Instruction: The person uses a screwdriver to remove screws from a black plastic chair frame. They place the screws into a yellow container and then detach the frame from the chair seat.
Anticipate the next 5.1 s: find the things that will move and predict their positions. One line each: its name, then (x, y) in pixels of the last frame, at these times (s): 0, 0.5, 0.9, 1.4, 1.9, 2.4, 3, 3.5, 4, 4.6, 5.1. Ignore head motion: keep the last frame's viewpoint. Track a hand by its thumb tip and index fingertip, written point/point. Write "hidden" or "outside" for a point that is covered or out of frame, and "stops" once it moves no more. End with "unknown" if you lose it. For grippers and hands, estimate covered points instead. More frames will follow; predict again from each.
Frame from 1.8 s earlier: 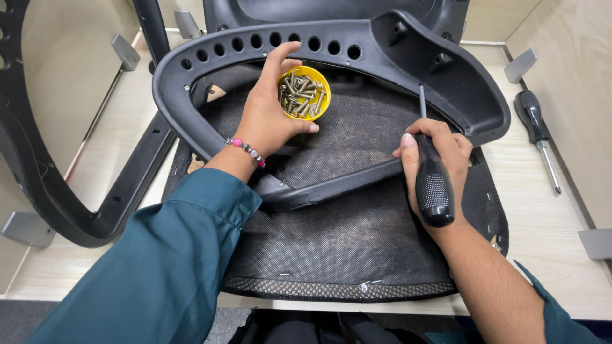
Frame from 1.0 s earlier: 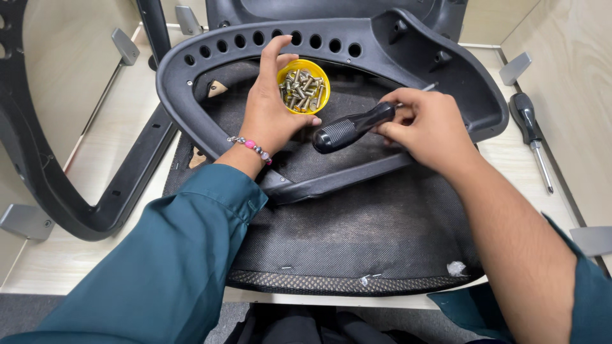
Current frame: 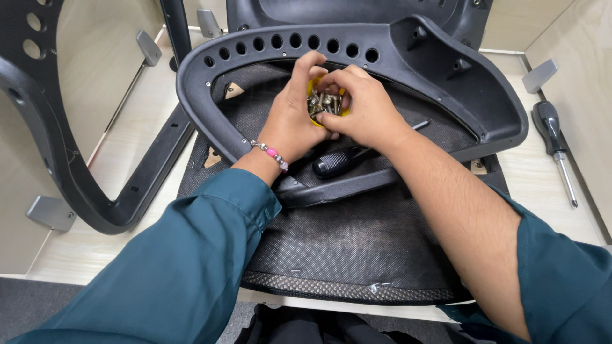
yellow round container: (327, 101) (322, 100) (322, 100) (322, 99) (324, 98) (324, 96) (324, 94) (326, 96) (328, 99) (321, 99) (311, 100)
bunch of silver screws: (325, 102) (339, 100) (357, 100) (363, 120) (361, 120) stops
small silver screw: hidden hidden hidden hidden hidden hidden hidden hidden (330, 113) (390, 52) hidden
left hand: (340, 130)/(321, 59) (339, 135)/(315, 56) (337, 135)/(314, 56) (336, 132)/(315, 57) (340, 126)/(319, 56) (339, 130)/(315, 54) (340, 130)/(315, 55) (339, 130)/(320, 57) (338, 135)/(328, 63) (340, 119)/(310, 60) (326, 118)/(303, 75)
right hand: (321, 120)/(321, 88) (332, 109)/(334, 95) (360, 89)/(358, 88) (366, 104)/(361, 102) (329, 120)/(332, 99) (357, 99)/(356, 89) (358, 107)/(355, 102) (343, 100)/(346, 93) (335, 117)/(336, 109) (389, 52)/(394, 52) (540, 109)/(535, 109)

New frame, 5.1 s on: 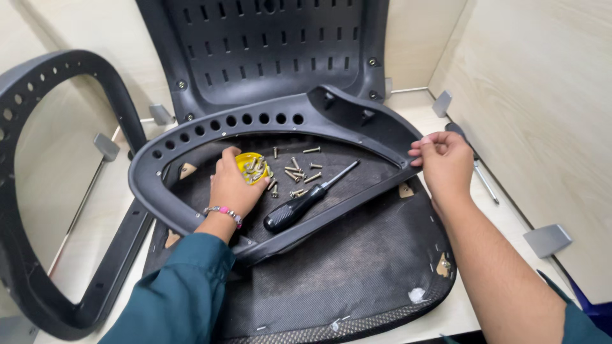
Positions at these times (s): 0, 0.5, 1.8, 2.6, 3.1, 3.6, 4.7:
yellow round container: (251, 168) (246, 164) (237, 170) stops
black plastic armrest frame with holes: (281, 129) (278, 123) (277, 133) (276, 128) (269, 123) stops
small silver screw: hidden hidden hidden (403, 144) (415, 141) (399, 156) (394, 162)
left hand: (266, 180)/(237, 151) (266, 163)/(236, 133) (385, 149)/(367, 152) (380, 142)/(372, 150) (375, 140)/(359, 147) stops
right hand: (424, 140)/(422, 140) (409, 142)/(405, 140) (410, 139)/(407, 142) (408, 140)/(405, 142) (419, 143)/(415, 139) (408, 158)/(406, 150) (401, 162)/(398, 157)

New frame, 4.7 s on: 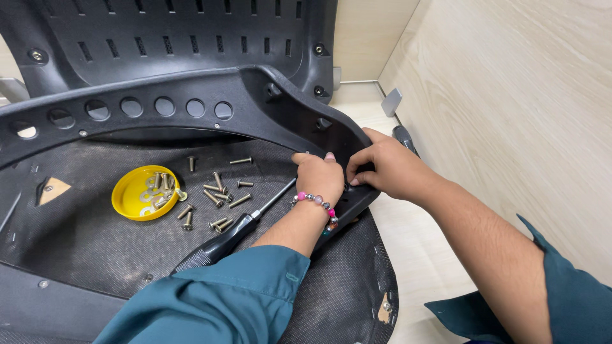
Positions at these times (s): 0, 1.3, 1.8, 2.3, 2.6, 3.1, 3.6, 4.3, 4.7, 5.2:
black-handled screwdriver: (239, 227) (239, 227) (239, 227) (220, 239) (181, 191) (451, 83) (447, 180) (447, 189) stops
left hand: (329, 154)/(303, 158) (340, 172)/(306, 164) (336, 182)/(327, 155) (331, 193)/(322, 176) (327, 192)/(322, 166) (336, 165)/(304, 158) (338, 168)/(307, 160) (338, 168)/(308, 161) (341, 169)/(308, 161) (344, 175)/(308, 163)
right hand: (356, 186)/(352, 179) (360, 159)/(381, 129) (255, 182)/(244, 178) (242, 234)/(223, 227) (202, 201)/(198, 180) (428, 96)/(430, 77) (422, 173)/(438, 169) (427, 179)/(438, 181) (426, 179)/(440, 181) (420, 176)/(446, 180)

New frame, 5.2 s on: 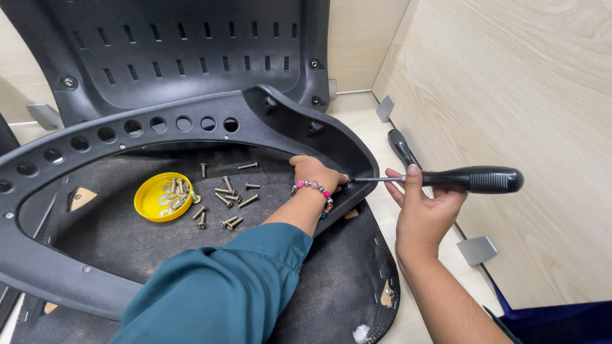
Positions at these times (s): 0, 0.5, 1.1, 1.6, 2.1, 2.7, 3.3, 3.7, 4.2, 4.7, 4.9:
black-handled screwdriver: (436, 179) (427, 157) (423, 164) (408, 137) (404, 127) (401, 125) (399, 126) (393, 120) (384, 125) (419, 150) (430, 160)
left hand: (345, 175)/(311, 166) (344, 174)/(309, 167) (323, 165)/(309, 162) (335, 161)/(335, 173) (369, 159)/(368, 150) (374, 169)/(367, 155) (371, 160)/(369, 155) (372, 159)/(368, 153) (371, 169)/(342, 170) (337, 166)/(332, 177) (339, 169)/(334, 172)
right hand: (412, 167)/(436, 170) (398, 157)/(410, 149) (389, 144)/(402, 166) (380, 127)/(390, 140) (372, 118)/(382, 134) (376, 132)/(393, 126) (381, 132)/(390, 121) (378, 127)/(389, 109) (365, 139)/(386, 111) (396, 152)/(408, 144) (408, 159)/(415, 153)

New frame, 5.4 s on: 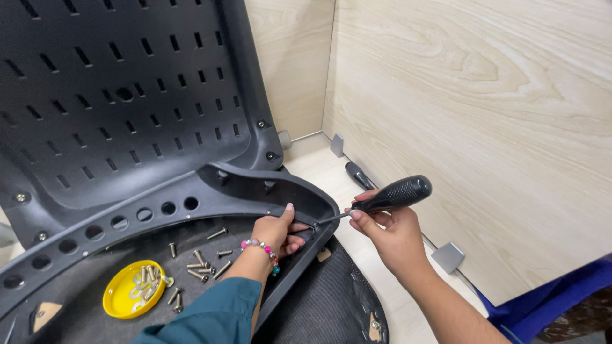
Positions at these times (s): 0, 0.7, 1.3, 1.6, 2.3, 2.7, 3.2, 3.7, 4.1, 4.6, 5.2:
black-handled screwdriver: (375, 204) (381, 209) (381, 204) (374, 203) (336, 175) (334, 173) (359, 191) (339, 207) (348, 195) (377, 198) (393, 223)
black plastic armrest frame with holes: (170, 219) (159, 208) (158, 208) (158, 209) (161, 214) stops
right hand: (353, 212)/(356, 201) (359, 213)/(360, 204) (360, 208)/(361, 201) (346, 206)/(361, 207) (305, 175)/(313, 171) (327, 183)/(320, 174) (331, 193)/(346, 191) (307, 203)/(312, 209) (330, 203)/(329, 198) (349, 199)/(353, 200) (364, 223)/(368, 210)

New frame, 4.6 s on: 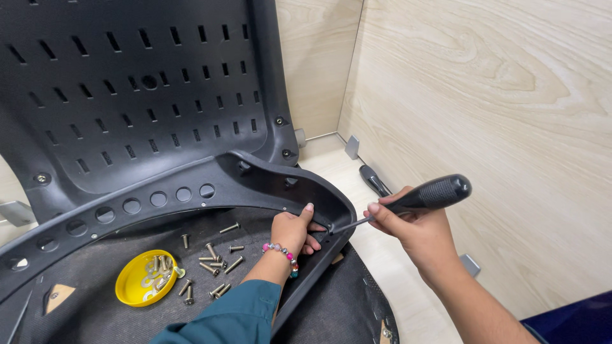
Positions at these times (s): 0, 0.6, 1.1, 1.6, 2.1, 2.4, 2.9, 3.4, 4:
black-handled screwdriver: (402, 205) (416, 232) (403, 242) (394, 205) (385, 190) (373, 186) (370, 182) (367, 182) (374, 186)
right hand: (373, 204)/(376, 206) (386, 229)/(390, 217) (373, 238)/(381, 232) (366, 219)/(377, 211) (361, 184)/(362, 189) (365, 183)/(351, 183) (346, 189)/(349, 191) (359, 181)/(344, 174) (349, 191)/(349, 193)

